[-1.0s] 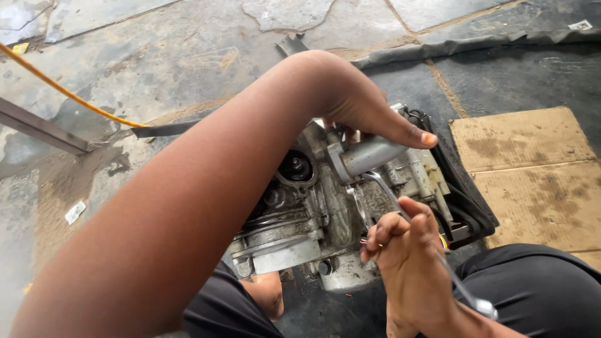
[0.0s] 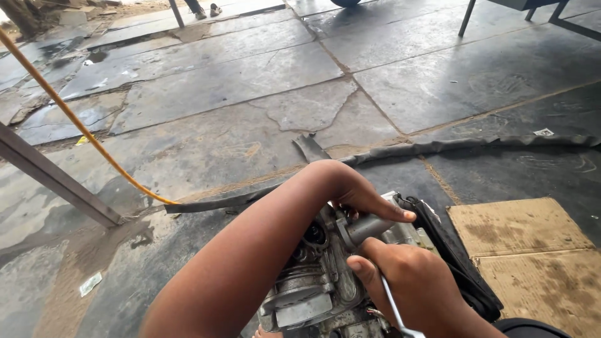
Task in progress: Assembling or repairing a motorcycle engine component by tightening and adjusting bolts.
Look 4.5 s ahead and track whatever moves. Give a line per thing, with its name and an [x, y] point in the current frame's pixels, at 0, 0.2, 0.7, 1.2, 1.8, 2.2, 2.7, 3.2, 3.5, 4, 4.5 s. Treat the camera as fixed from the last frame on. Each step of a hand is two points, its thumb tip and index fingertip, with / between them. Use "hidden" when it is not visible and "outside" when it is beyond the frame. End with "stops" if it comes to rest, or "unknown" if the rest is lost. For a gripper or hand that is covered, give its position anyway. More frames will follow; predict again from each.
silver offset ring spanner: [389, 295] [388, 287] [424, 255] [427, 246] [436, 317] [388, 319] [399, 313] [390, 331] [382, 311] [379, 299] [415, 335]
left hand: [411, 223]/[375, 217] [405, 214]/[382, 218] [376, 204]/[375, 198] [382, 198]/[370, 194] [380, 234]/[348, 211] [373, 230]/[346, 228] [378, 236]/[345, 229] [387, 238]/[353, 215] [391, 212]/[378, 212] [401, 175]/[390, 188] [410, 207]/[388, 201]
right hand: [358, 259]/[372, 266] [346, 253]/[361, 231] [370, 243]/[362, 224] [392, 231]/[386, 223] [411, 286]/[409, 272] [369, 320]/[371, 282] [361, 301]/[368, 275] [357, 288]/[371, 294] [351, 311]/[345, 299] [401, 303]/[382, 328] outside/[407, 309]

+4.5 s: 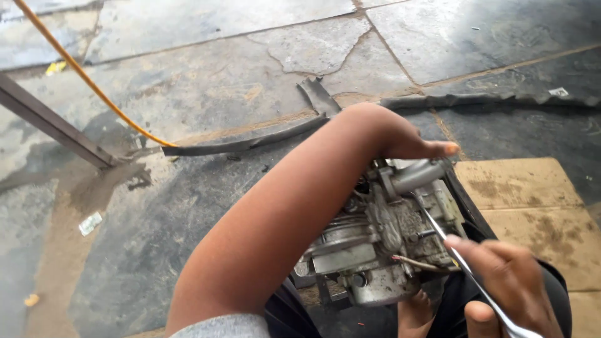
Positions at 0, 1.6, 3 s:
silver offset ring spanner: [470, 272] [510, 263] outside
left hand: [462, 153]/[424, 151] [349, 224]/[307, 183] outside
right hand: [478, 297]/[457, 250] [507, 215]/[492, 257] outside

